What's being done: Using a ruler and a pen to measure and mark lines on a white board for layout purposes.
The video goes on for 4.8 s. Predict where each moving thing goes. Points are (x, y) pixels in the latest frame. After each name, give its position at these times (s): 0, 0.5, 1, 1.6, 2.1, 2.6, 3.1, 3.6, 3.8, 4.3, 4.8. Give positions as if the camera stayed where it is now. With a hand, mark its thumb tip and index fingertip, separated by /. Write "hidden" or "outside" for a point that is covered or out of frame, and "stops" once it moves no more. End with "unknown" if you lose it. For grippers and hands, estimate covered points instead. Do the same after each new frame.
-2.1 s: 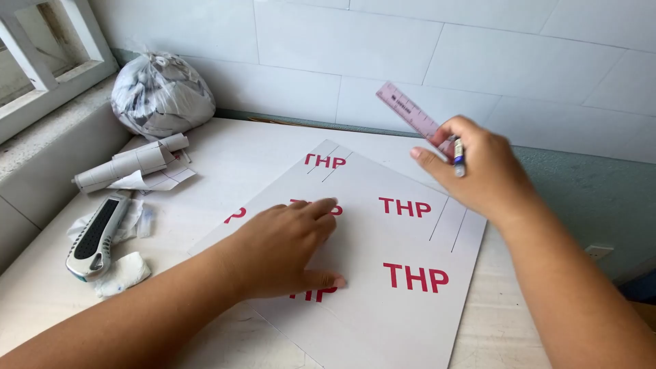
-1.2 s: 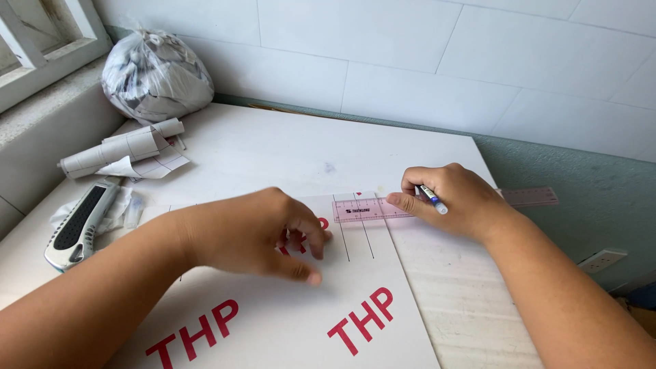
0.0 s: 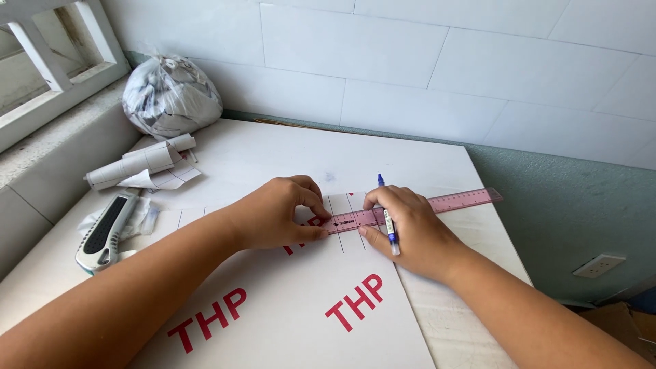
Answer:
pink transparent ruler: (412, 209) (426, 220) stops
blue pen with white label: (388, 215) (406, 210) (409, 210) (414, 212) (414, 212) (415, 213) (417, 213) (415, 212) (414, 212) (409, 212) (407, 211)
left hand: (322, 234)/(324, 219) (333, 237)/(331, 221) (337, 240)/(329, 229) (337, 237)/(332, 229) (337, 238)/(333, 228) (335, 235)/(329, 236) (337, 235)/(335, 233) (337, 235)/(325, 236) stops
right hand: (365, 231)/(365, 210) (390, 237)/(383, 211) (398, 237)/(386, 217) (403, 240)/(390, 220) (401, 238)/(391, 220) (404, 240)/(392, 222) (404, 241)/(394, 222) (405, 241)/(393, 221) (405, 240)/(392, 221) (397, 237)/(388, 220) (398, 237)/(387, 220)

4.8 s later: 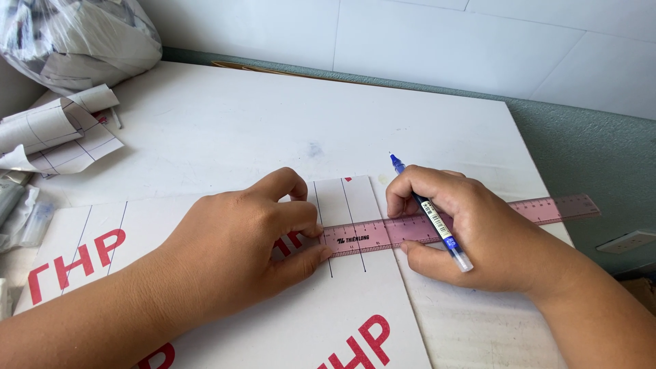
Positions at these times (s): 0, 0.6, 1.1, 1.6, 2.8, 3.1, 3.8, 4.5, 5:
pink transparent ruler: (458, 223) (471, 249) (473, 245) (466, 236) (463, 242) (473, 267) (474, 263) stops
blue pen with white label: (430, 211) (428, 222) (429, 223) (431, 219) (437, 233) (440, 252) (446, 257) stops
left hand: (326, 252)/(310, 242) (321, 297)/(314, 237) (317, 265)/(323, 241) (325, 267)/(315, 245) (324, 288)/(313, 240) (329, 317)/(320, 260) (334, 310)/(331, 292) stops
right hand: (414, 249)/(399, 224) (414, 261)/(400, 236) (415, 260)/(403, 238) (403, 255)/(403, 233) (415, 277)/(406, 248) (415, 296)/(418, 271) stops

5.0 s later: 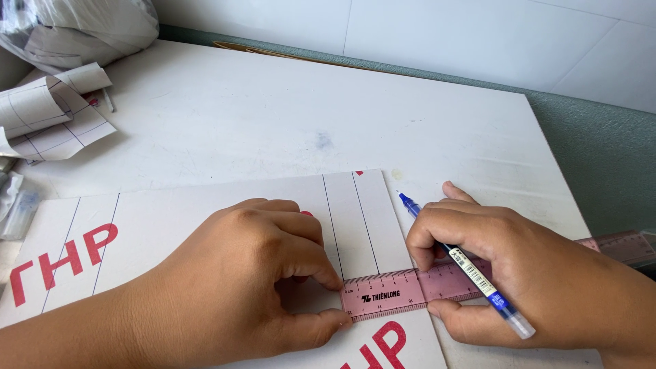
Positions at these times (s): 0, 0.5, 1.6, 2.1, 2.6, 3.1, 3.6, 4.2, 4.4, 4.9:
white board with red THP lettering: (205, 311) (205, 311) (205, 311) (205, 311) (205, 311) (205, 311) (225, 325) (308, 322) (318, 313) (372, 253)
pink transparent ruler: (500, 273) (501, 273) (513, 286) (516, 301) (508, 289) (511, 289) (514, 263) (593, 292) (570, 324) (609, 297)
blue pen with white label: (465, 264) (463, 264) (450, 262) (459, 264) (445, 264) (481, 257) (499, 232) (445, 208) (407, 252) (443, 219)
left hand: (348, 318)/(338, 299) (350, 316)/(339, 303) (338, 322)/(326, 304) (339, 327)/(326, 314) (338, 323)/(325, 307) (338, 324)/(324, 306) outside/(301, 205) (281, 325)/(233, 167) (294, 280)/(233, 178) (257, 323)/(225, 182)
right hand: (430, 305)/(435, 282) (429, 303)/(435, 282) (439, 308)/(428, 284) (447, 314)/(430, 283) (437, 316)/(421, 290) (436, 314)/(432, 275) (447, 275)/(458, 240) (383, 258)/(412, 202) (335, 330)/(383, 241) (390, 278)/(434, 222)

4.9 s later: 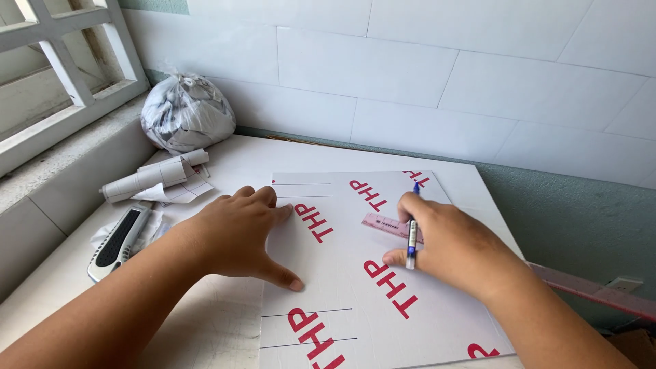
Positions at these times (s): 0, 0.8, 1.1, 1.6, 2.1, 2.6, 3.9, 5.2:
white board with red THP lettering: (374, 251) (393, 232) stops
pink transparent ruler: (502, 261) (435, 236) (426, 239) (404, 243) (406, 246) (399, 256) (396, 274) (405, 268)
blue pen with white label: (413, 228) (374, 245) (369, 249) (372, 252) (384, 247) (387, 256) (402, 274) (407, 263)
left hand: (309, 287)/(285, 212) (318, 269)/(314, 217) (324, 258)/(329, 240) (317, 263)/(319, 242) (315, 292)/(317, 247) (304, 303)/(301, 257) (280, 304)/(281, 285) (295, 292)/(293, 273)
right hand: (385, 264)/(410, 231) (370, 258)/(354, 237) (357, 258)/(348, 242) (350, 267)/(345, 246) (366, 274)/(357, 242) (366, 283)/(356, 253) (378, 296)/(367, 264) (386, 283)/(375, 256)

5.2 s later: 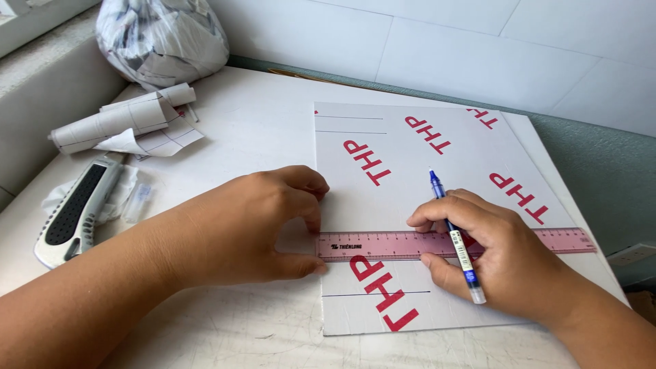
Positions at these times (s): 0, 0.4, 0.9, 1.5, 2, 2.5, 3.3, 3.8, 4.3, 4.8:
left hand: (315, 270)/(311, 245) (314, 264)/(310, 244) (310, 268)/(308, 243) (312, 269)/(310, 243) (308, 264)/(316, 243) (312, 266)/(311, 242) (313, 267)/(311, 241) (309, 249)/(306, 245) (306, 259)/(311, 245) (331, 281)/(345, 199)
right hand: (425, 259)/(414, 226) (430, 259)/(413, 226) (430, 257)/(411, 226) (426, 258)/(411, 230) (436, 258)/(409, 228) (423, 258)/(411, 233) (438, 261)/(411, 234) (431, 260)/(412, 230) stops

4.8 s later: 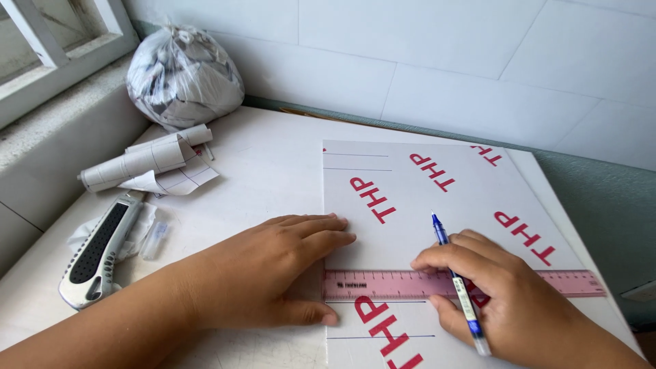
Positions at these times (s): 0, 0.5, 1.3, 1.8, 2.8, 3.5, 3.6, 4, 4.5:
white board with red THP lettering: (454, 238) (454, 238) (441, 252) stops
pink transparent ruler: (461, 284) (451, 252) (406, 262) (394, 260) (394, 258) stops
blue pen with white label: (459, 284) (452, 219) (427, 197) (426, 202) (427, 211) stops
left hand: (337, 323)/(353, 239) (332, 339)/(348, 220) (411, 259)/(388, 187) (400, 253)/(375, 182) (405, 266)/(377, 182) (408, 265)/(378, 183) (405, 263)/(377, 181) (402, 267)/(376, 182) (400, 268)/(376, 183)
right hand: (433, 301)/(418, 272) (415, 223)/(453, 227) (402, 218)/(401, 192) (400, 232)/(395, 192) (401, 247)/(390, 198) stops

